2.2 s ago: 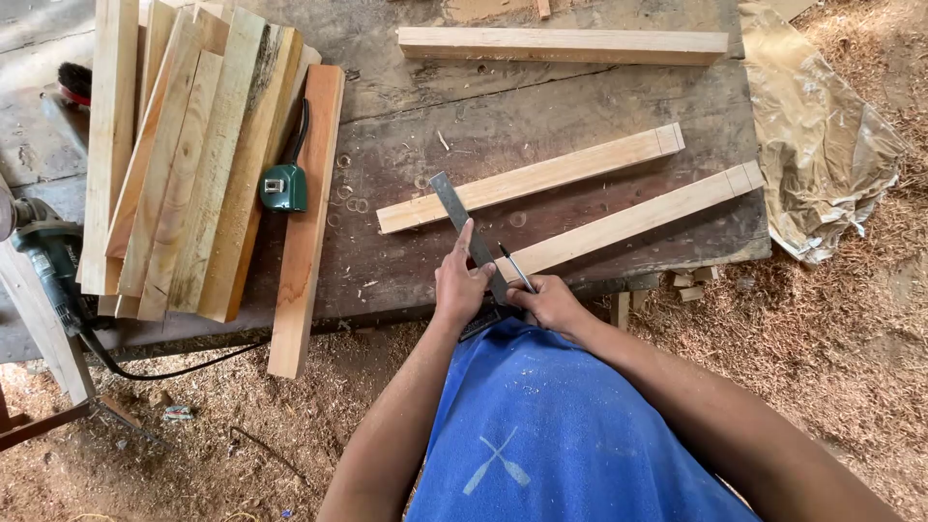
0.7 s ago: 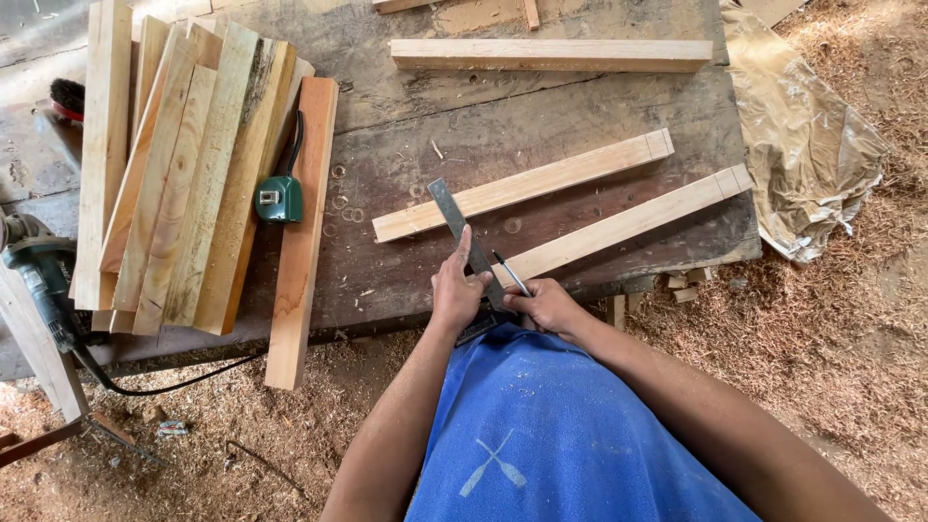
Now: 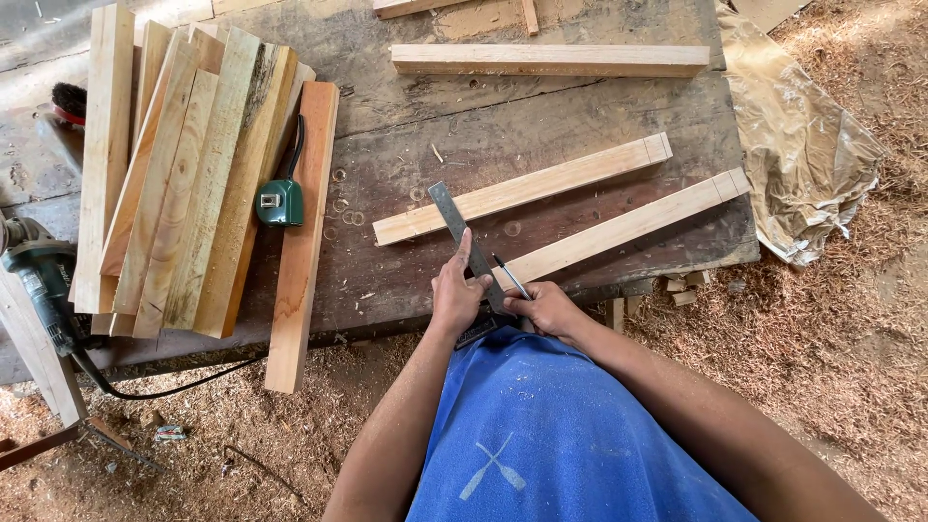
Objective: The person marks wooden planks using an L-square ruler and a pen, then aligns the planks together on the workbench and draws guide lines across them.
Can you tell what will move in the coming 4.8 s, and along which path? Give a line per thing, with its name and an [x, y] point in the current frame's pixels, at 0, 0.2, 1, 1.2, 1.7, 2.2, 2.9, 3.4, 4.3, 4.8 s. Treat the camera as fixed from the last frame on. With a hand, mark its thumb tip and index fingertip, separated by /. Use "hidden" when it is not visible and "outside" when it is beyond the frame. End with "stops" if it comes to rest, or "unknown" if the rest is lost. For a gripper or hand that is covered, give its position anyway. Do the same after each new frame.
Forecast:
white pen: [510, 277] [511, 277] [519, 289] [536, 287] [540, 293] [534, 304] [557, 308] [513, 297] stops
left hand: [490, 279]/[466, 227] [491, 278]/[466, 227] [491, 280]/[464, 229] [491, 280]/[463, 228] [490, 282]/[464, 230] [490, 281]/[463, 231] [487, 281]/[461, 230] [475, 284]/[446, 234] stops
right hand: [506, 304]/[503, 305] [507, 303]/[503, 304] [539, 302]/[529, 290] [544, 305]/[541, 289] [526, 299]/[517, 282] [526, 309]/[512, 294] [530, 309]/[549, 315] [497, 311]/[495, 319] [491, 312]/[486, 312] [491, 312]/[485, 311]

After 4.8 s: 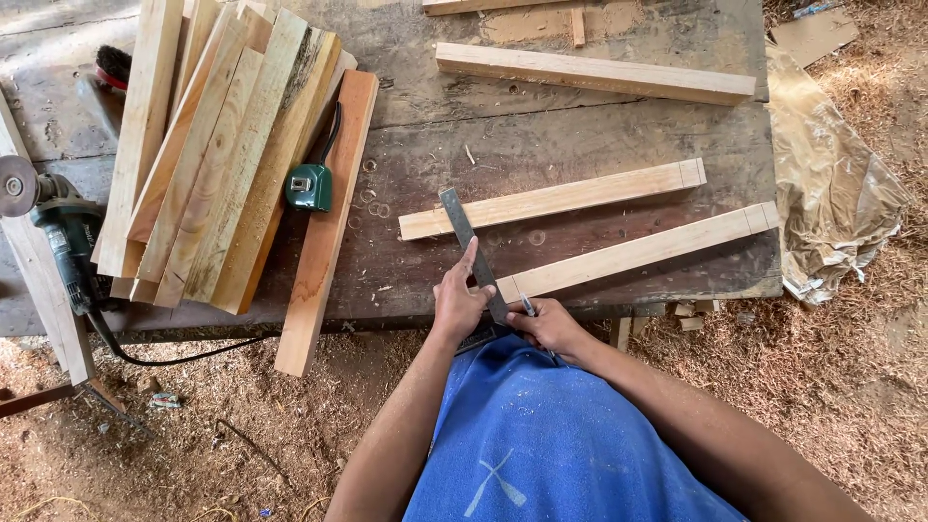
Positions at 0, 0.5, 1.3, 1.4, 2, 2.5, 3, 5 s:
metal L-square ruler with black handle: [476, 257] [476, 256] [478, 257] [477, 257] [478, 259] [481, 257] [482, 256] [758, 409]
white pen: [526, 304] [527, 304] [528, 305] [528, 305] [531, 303] [550, 314] [538, 315] [732, 447]
left hand: [494, 290]/[473, 236] [494, 291]/[473, 236] [495, 291]/[474, 237] [496, 292]/[474, 237] [496, 292]/[474, 238] [497, 292]/[476, 235] [498, 291]/[477, 235] [586, 269]/[588, 234]
right hand: [507, 318]/[500, 317] [508, 318]/[502, 317] [509, 318]/[501, 315] [510, 318]/[502, 316] [513, 311]/[513, 323] [529, 314]/[522, 291] [522, 315]/[517, 299] [719, 440]/[712, 437]

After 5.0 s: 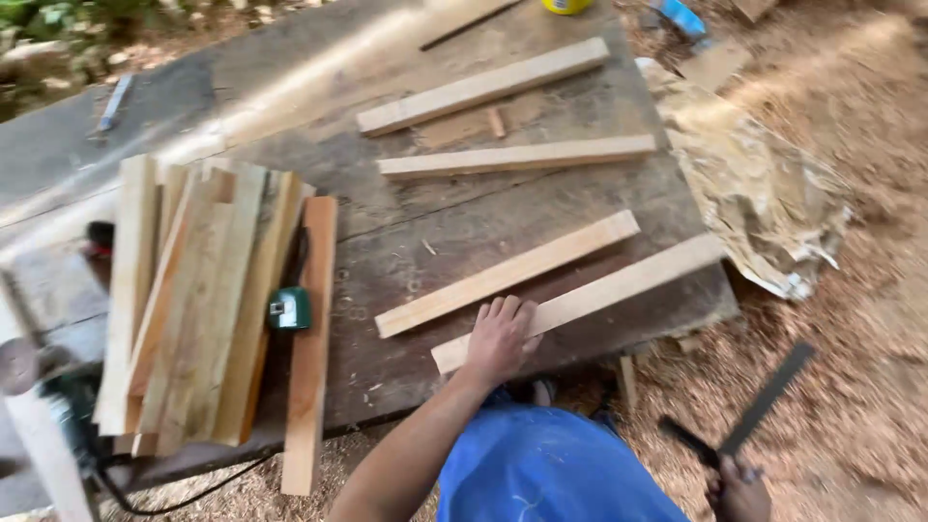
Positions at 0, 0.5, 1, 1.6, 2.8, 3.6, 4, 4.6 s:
metal L-square ruler with black handle: [747, 423] [751, 452] [756, 477] [585, 327] [429, 348] stops
white pen: [737, 470] hidden hidden [634, 378] [483, 388] stops
pale wooden plank: [580, 302] [476, 101] [339, 219] stops
pale wooden plank: [508, 274] [508, 274] [508, 274] [532, 322] [540, 339] stops
left hand: [540, 338]/[533, 306] [446, 156]/[443, 129] [467, 173]/[485, 147] [496, 354]/[479, 307] [451, 398]/[429, 352] stops

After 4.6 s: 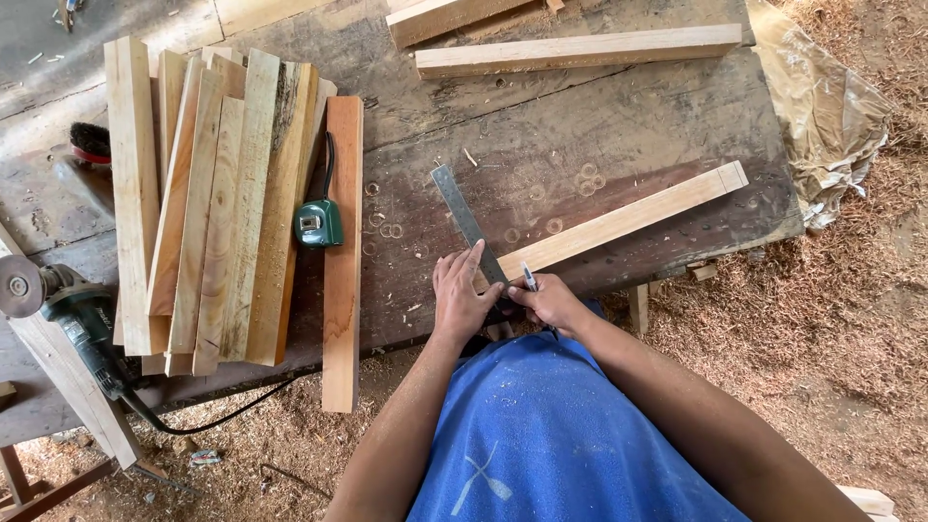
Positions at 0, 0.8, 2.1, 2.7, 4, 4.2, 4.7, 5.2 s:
metal L-square ruler with black handle: [474, 236] [474, 236] [466, 239] [458, 240] stops
white pen: [528, 278] [545, 289] [523, 279] [513, 277] [512, 276] [512, 276] [511, 276] [534, 286]
left hand: [501, 288]/[478, 240] [502, 293]/[477, 243] [495, 293]/[470, 246] [488, 292]/[462, 246] stops
right hand: [510, 290]/[504, 295] [521, 285]/[513, 268] [502, 292]/[499, 301] [493, 293]/[493, 301] [494, 292]/[492, 300] [494, 291]/[492, 300] [494, 292]/[492, 301] [515, 281]/[528, 305]

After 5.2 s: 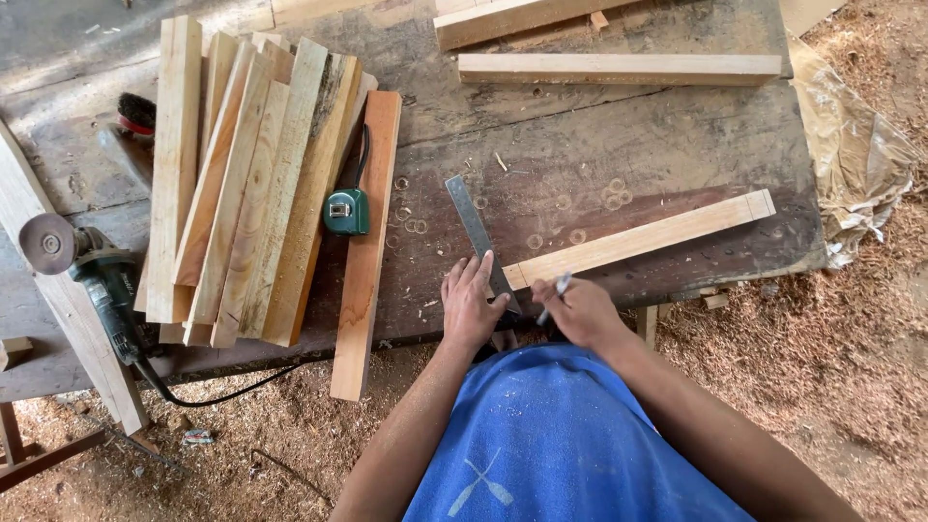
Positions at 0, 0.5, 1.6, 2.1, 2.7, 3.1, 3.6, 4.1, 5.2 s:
metal L-square ruler with black handle: [481, 242] [483, 243] [484, 240] [483, 242] [811, 237] [850, 239] [767, 210] [768, 195] [890, 43]
white pen: [555, 296] [545, 296] [541, 294] [522, 294] [797, 320] [822, 324] [778, 271] [789, 259] [865, 151]
pale wooden plank: [626, 244] [626, 244] [626, 244] [626, 244] [630, 246] [621, 172] outside outside outside
pale wooden plank: [467, 4] [467, 4] [467, 4] [467, 4] [467, 4] [467, 4] [467, 4] outside [654, 174]
left hand: [508, 301]/[485, 252] [507, 304]/[486, 254] [506, 303]/[486, 252] [503, 298]/[484, 250] [594, 285]/[585, 232] [601, 196]/[596, 172] outside outside [606, 144]/[614, 108]
right hand: [537, 289]/[547, 314] [525, 297]/[517, 276] [524, 293]/[516, 278] [512, 306]/[511, 309] [769, 312]/[755, 313] [795, 315]/[785, 313] [750, 274]/[741, 274] [746, 248]/[737, 247] [831, 155]/[827, 155]

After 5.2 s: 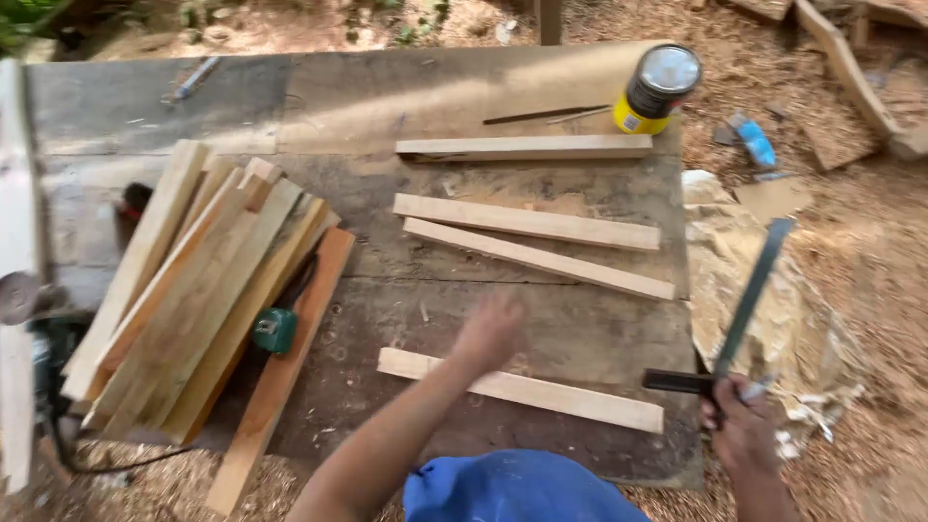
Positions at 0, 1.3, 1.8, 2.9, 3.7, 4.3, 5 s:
metal L-square ruler with black handle: [740, 319] [714, 273] [662, 268] [686, 281] stops
white pen: [754, 389] [725, 320] [687, 297] [632, 428] [649, 432] [647, 445] [665, 417]
pale wooden plank: [538, 260] [500, 327] [499, 366] [479, 391] [499, 391] [486, 396] [485, 392]
pale wooden plank: [521, 390] [521, 390] [521, 390] [498, 434] [507, 426] [498, 432] [504, 450]
left hand: [510, 332]/[521, 301] [518, 363]/[513, 318] [502, 380]/[508, 352] [497, 444]/[498, 371] [357, 402]/[348, 392] [355, 409]/[342, 401] [350, 406]/[335, 382]
right hand: [724, 383]/[721, 381] [701, 309]/[699, 310] [668, 305]/[691, 292] [615, 435]/[624, 423] [628, 438]/[641, 420] [626, 447]/[634, 431] [653, 426]/[658, 408]

